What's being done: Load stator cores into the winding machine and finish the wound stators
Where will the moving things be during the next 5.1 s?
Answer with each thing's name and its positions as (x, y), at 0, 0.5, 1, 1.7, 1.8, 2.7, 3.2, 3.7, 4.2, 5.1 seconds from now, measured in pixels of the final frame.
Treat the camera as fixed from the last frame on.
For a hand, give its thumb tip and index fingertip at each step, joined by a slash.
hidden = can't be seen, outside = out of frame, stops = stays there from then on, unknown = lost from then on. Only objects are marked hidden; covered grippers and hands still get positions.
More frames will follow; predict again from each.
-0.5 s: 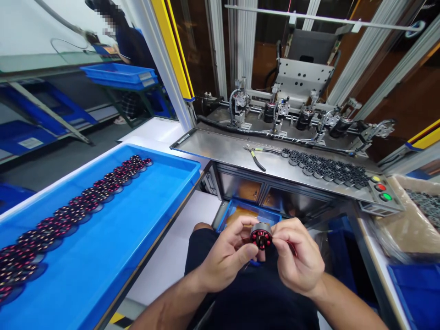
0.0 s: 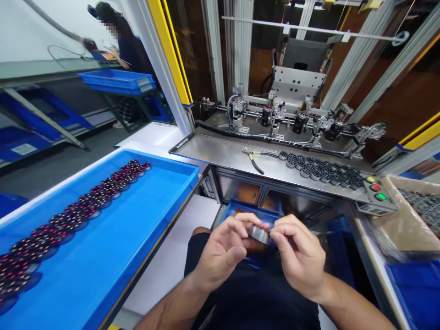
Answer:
wound stator with red coils: (259, 235) (263, 233) (265, 244) (261, 236) (261, 238) (261, 229) (265, 238) (265, 233) (257, 217) (264, 231)
dark round plastic stator cap: hidden hidden hidden hidden hidden hidden hidden (298, 225) (290, 229) (278, 234)
left hand: (243, 250)/(246, 239) (258, 254)/(259, 232) (262, 245)/(270, 239) (256, 265)/(250, 231) (238, 264)/(240, 221) (254, 234)/(268, 227) (259, 236)/(276, 236) (263, 247)/(265, 224) (257, 233)/(253, 214) (269, 248)/(267, 219)
right hand: (275, 231)/(272, 240) (280, 236)/(276, 242) (282, 244)/(277, 247) (280, 235)/(274, 239) (280, 235)/(275, 242) (281, 228)/(275, 236) (280, 232)/(277, 239) (281, 223)/(279, 230) (263, 232)/(265, 250) (271, 245)/(274, 223)

